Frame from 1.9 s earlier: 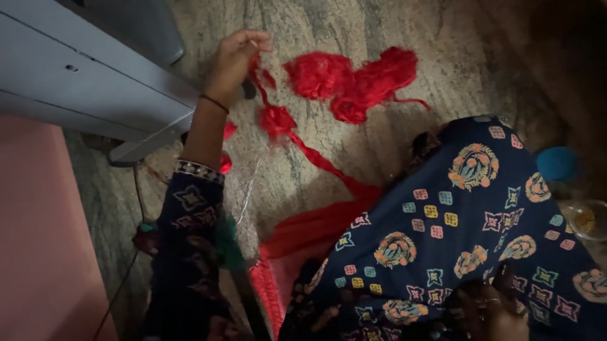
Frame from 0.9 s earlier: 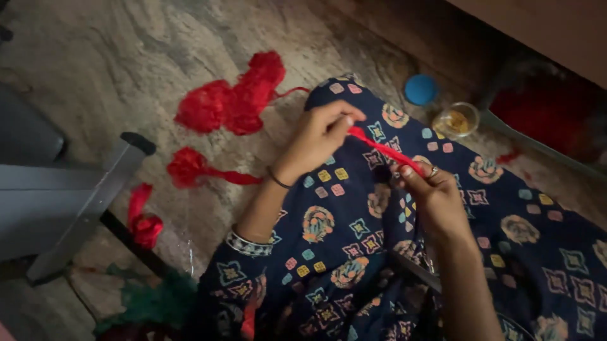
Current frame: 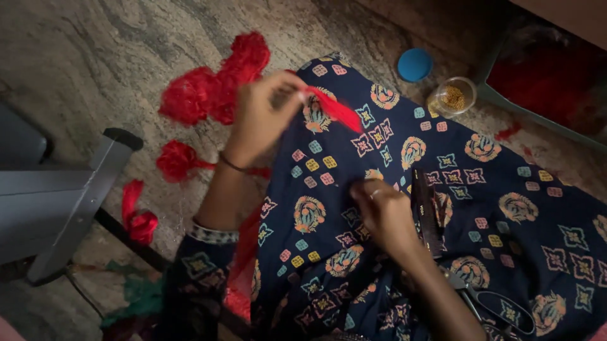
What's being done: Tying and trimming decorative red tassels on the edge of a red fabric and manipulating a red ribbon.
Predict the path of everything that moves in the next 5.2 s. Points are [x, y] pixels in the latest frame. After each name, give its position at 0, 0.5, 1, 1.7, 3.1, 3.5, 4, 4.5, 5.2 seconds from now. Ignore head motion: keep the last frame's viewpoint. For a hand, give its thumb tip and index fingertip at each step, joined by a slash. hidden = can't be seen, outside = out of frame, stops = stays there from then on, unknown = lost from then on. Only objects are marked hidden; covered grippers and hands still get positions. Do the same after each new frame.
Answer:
red silk thread bundle: [334, 108] [201, 64] [295, 108] [349, 126] [345, 128] [346, 124] [345, 133] [347, 132] [348, 141]
left hand: [302, 92]/[303, 87] [194, 36]/[200, 29] [291, 93]/[300, 86] [340, 123]/[345, 113] [337, 130]/[338, 124] [338, 134]/[337, 130] [337, 134]/[336, 130] [336, 122]/[337, 123] [285, 139]/[286, 115]
right hand: [357, 193]/[355, 187] [212, 339]/[195, 340] [321, 165]/[318, 157] [354, 132]/[358, 127] [349, 135]/[350, 123] [343, 139]/[349, 130] [354, 141]/[353, 126] [356, 145]/[349, 146] [441, 139]/[448, 127]

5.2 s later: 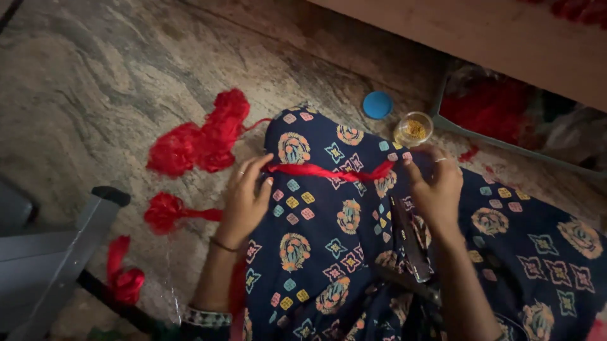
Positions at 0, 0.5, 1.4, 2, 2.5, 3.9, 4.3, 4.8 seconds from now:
red silk thread bundle: [327, 173] [303, 158] [328, 76] [298, 128] [304, 126] [336, 130] [339, 123] [341, 131]
left hand: [270, 177]/[270, 156] [279, 156]/[285, 156] [312, 70]/[313, 67] [290, 86]/[308, 74] [274, 114]/[281, 107] [353, 159]/[357, 145] [355, 158]/[353, 148] [357, 159]/[352, 153]
right hand: [407, 162]/[412, 152] [328, 167]/[321, 137] [358, 117]/[373, 109] [335, 139]/[334, 125] [322, 157]/[315, 148] [363, 149]/[368, 141] [367, 165]/[362, 148] [363, 164]/[368, 156]

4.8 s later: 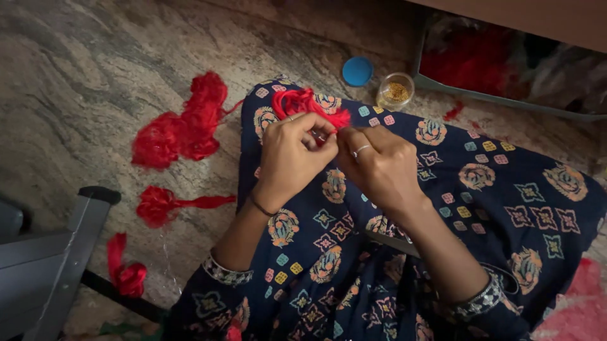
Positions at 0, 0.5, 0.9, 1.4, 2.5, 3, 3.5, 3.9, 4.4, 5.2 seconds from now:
red silk thread bundle: [313, 109] [345, 119] [353, 119] [363, 118] [351, 107] [365, 122] [372, 100] [339, 98] [325, 111] [294, 171]
left hand: [334, 137]/[328, 131] [342, 120]/[341, 118] [355, 122]/[353, 121] [347, 107]/[351, 109] [349, 85]/[350, 72] [374, 91]/[377, 80] [363, 57]/[359, 50] [277, 75]/[273, 69] [289, 156]/[289, 156] [275, 193]/[279, 194]
right hand: [341, 141]/[344, 132] [363, 135]/[365, 111] [365, 125]/[366, 114] [384, 121]/[376, 115] [369, 106]/[366, 96] [377, 120]/[368, 101] [359, 157]/[358, 135] [404, 126]/[395, 136] [381, 49]/[371, 57] [294, 192]/[289, 183]

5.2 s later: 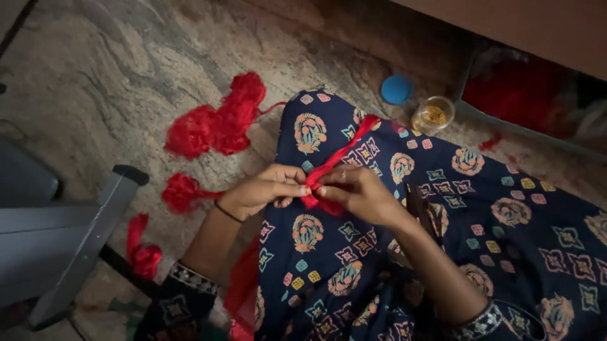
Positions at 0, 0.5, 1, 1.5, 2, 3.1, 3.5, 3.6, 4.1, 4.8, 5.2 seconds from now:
red silk thread bundle: [327, 170] [330, 175] [360, 182] [454, 180] [494, 216] [596, 263] outside outside outside outside outside
loose red silk thread strand: hidden hidden [310, 134] [217, 173] [217, 173] hidden hidden hidden hidden hidden hidden
dark brown comb: [419, 212] [419, 212] [419, 212] [419, 212] [419, 212] [419, 212] [503, 246] [529, 257] outside outside outside
left hand: [306, 188]/[309, 190] [322, 149]/[310, 144] [306, 110]/[309, 105] [289, 148]/[290, 124] [479, 219]/[480, 219] [575, 231]/[586, 227] outside outside [599, 239]/[600, 230] [572, 247]/[568, 243] [566, 252]/[569, 248]
right hand: [325, 190]/[320, 181] [326, 194]/[323, 195] [391, 188]/[385, 197] [463, 182]/[455, 189] [518, 229]/[507, 225] [460, 267]/[464, 255] [400, 221]/[403, 213] [436, 240]/[442, 222] outside outside outside

